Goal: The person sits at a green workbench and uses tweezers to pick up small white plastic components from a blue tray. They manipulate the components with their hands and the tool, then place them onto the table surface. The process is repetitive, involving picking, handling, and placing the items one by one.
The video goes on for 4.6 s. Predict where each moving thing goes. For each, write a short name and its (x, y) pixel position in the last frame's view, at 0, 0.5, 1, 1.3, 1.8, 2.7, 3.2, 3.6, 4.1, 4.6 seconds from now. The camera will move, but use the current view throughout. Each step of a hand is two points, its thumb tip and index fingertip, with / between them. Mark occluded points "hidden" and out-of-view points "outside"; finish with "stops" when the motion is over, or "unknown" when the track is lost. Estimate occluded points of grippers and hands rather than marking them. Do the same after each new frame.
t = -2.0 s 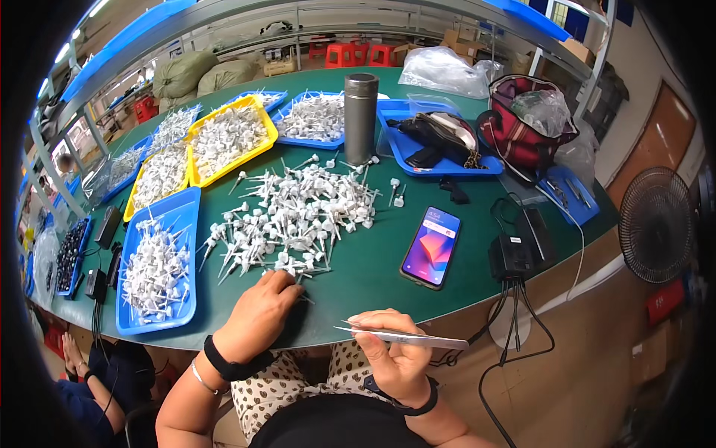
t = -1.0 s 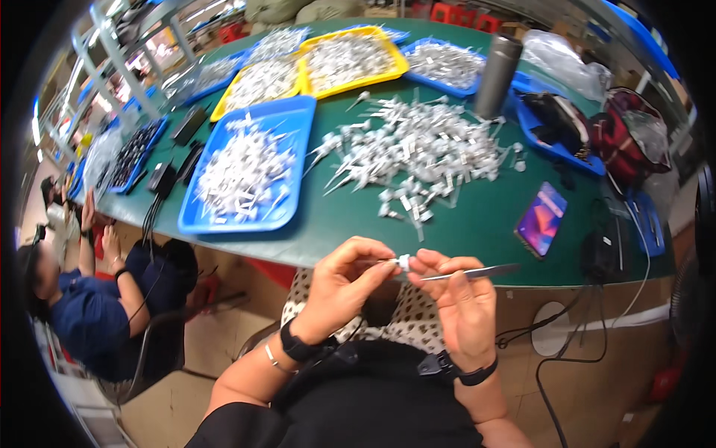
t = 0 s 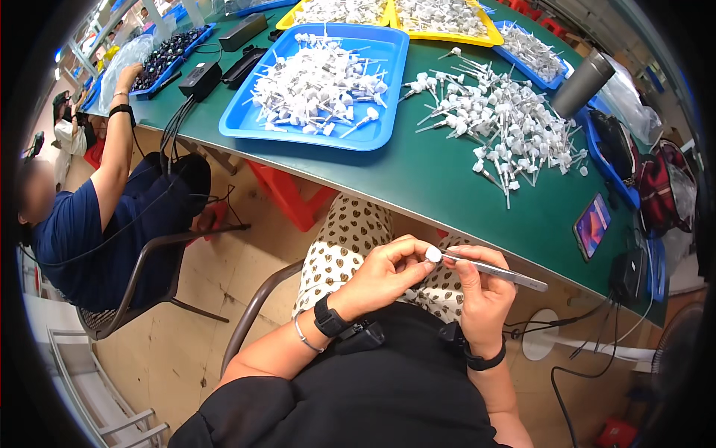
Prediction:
right hand: (459, 261)/(460, 251) (458, 264)/(458, 256) (456, 264)/(458, 257) (455, 262)/(456, 256) (456, 261)/(456, 256) (455, 262)/(455, 257) (450, 264)/(450, 262) (457, 264)/(457, 257) stops

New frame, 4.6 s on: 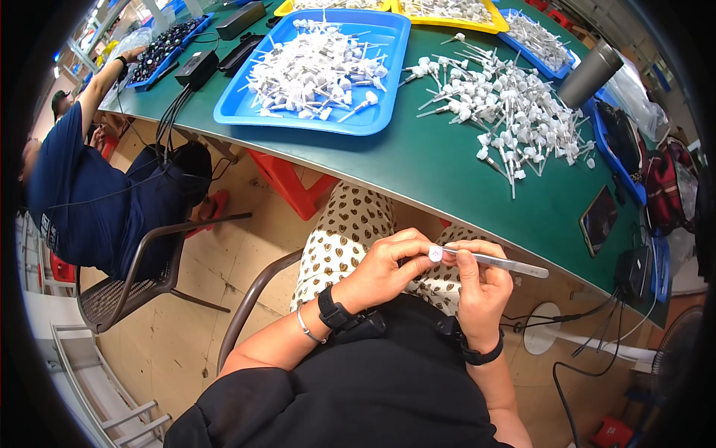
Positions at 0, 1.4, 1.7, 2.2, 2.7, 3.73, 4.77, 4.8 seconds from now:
metal tweezers: (496, 262) (483, 270) (490, 265) (490, 263) (486, 263) (550, 262) (522, 267) (520, 267)
left hand: (434, 262)/(441, 254) (430, 262)/(436, 253) (429, 260)/(436, 252) (428, 260)/(435, 252) (429, 262)/(437, 253) (440, 114)/(453, 89) (453, 275)/(462, 247) (452, 278)/(460, 252)
right hand: (460, 252)/(459, 246) (444, 257)/(447, 253) (451, 256)/(452, 247) (452, 252)/(453, 247) (448, 254)/(448, 252) (525, 248)/(525, 240) (501, 263)/(495, 251) (500, 264)/(494, 251)

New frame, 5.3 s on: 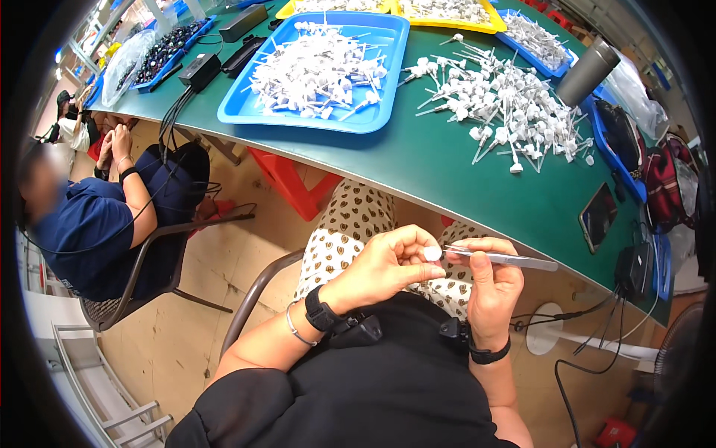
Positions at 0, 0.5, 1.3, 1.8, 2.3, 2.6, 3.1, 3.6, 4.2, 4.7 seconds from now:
metal tweezers: (500, 258) (495, 263) (489, 265) (490, 262) (485, 266) (492, 264) (491, 261) (491, 259) (488, 261) (494, 267)
left hand: (439, 269)/(446, 244) (431, 260)/(438, 254) (429, 259)/(436, 252) (429, 261)/(439, 255) (428, 270)/(437, 263) (429, 265)/(437, 258) (430, 266)/(438, 261) (425, 265)/(435, 255) (423, 266)/(436, 256) (429, 263)/(439, 253)
right hand: (473, 256)/(471, 242) (455, 256)/(456, 245) (449, 256)/(450, 248) (451, 253)/(452, 248) (444, 262)/(444, 259) (451, 256)/(453, 250) (450, 256)/(451, 251) (450, 252)/(449, 249) (447, 255)/(446, 254) (453, 256)/(455, 250)

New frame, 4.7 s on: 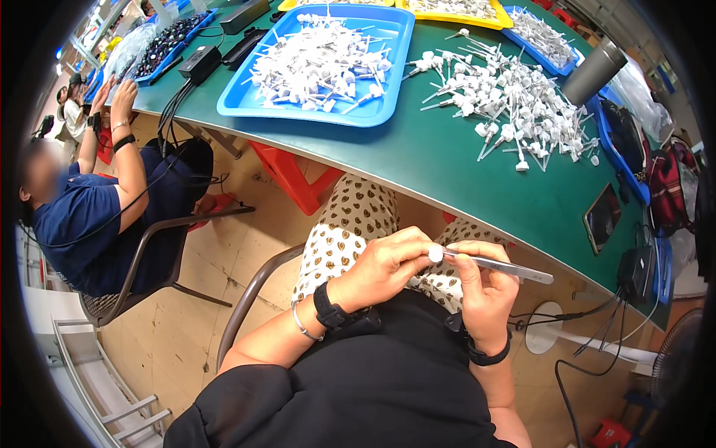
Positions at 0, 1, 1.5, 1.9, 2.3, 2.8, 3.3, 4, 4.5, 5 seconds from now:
metal tweezers: (498, 267) (484, 278) (495, 264) (489, 267) (527, 275) (558, 273) (551, 266) (517, 254) (507, 255) (500, 266)
white plastic stemmed component: (435, 253) (433, 260) (429, 253) (431, 254) (446, 223) hidden hidden hidden hidden hidden
white plastic stemmed component: hidden hidden hidden hidden hidden hidden hidden (456, 232) (437, 242) (440, 250)
left hand: (431, 261)/(442, 251) (429, 267)/(439, 259) (428, 261)/(437, 253) (429, 263)/(436, 255) (432, 220)/(448, 211) (470, 108)/(485, 103) (462, 101)/(456, 100) (443, 254)/(451, 237) (434, 253)/(443, 241) (434, 257)/(443, 245)
right hand: (457, 255)/(459, 248) (440, 262)/(444, 259) (455, 255)/(455, 247) (448, 256)/(449, 251) (498, 263)/(502, 247) (529, 259)/(532, 245) (521, 253)/(523, 241) (489, 251)/(485, 238) (478, 249)/(476, 236) (459, 254)/(460, 245)

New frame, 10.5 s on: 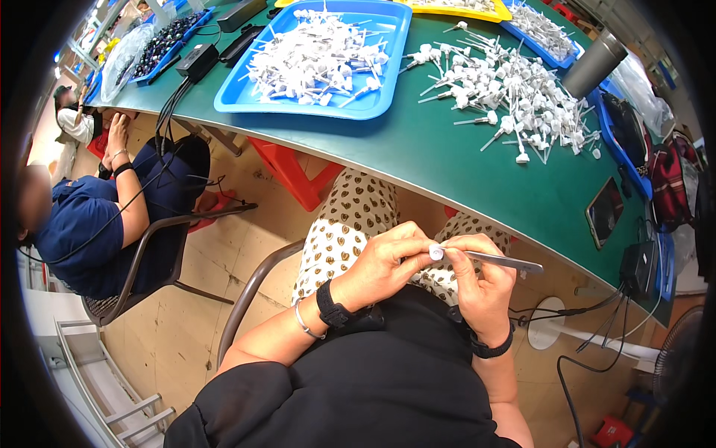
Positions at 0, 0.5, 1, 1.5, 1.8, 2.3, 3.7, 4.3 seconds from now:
metal tweezers: (492, 259) (496, 254) (496, 249) (495, 251) (494, 251) (495, 252) (542, 256) (549, 256)
white plastic stemmed component: (436, 252) (432, 245) (434, 246) (435, 245) (434, 244) (434, 245) (387, 93) hidden
left hand: (435, 259)/(442, 248) (431, 255)/(439, 243) (432, 255)/(440, 245) (432, 253)/(438, 242) (432, 254)/(438, 243) (433, 255)/(437, 243) (389, 105)/(391, 100) (426, 84)/(427, 83)
right hand: (448, 250)/(449, 246) (449, 249)/(451, 242) (455, 243)/(453, 240) (455, 243)/(454, 237) (453, 243)/(454, 238) (453, 243)/(454, 239) (509, 243)/(511, 233) (515, 242)/(520, 232)

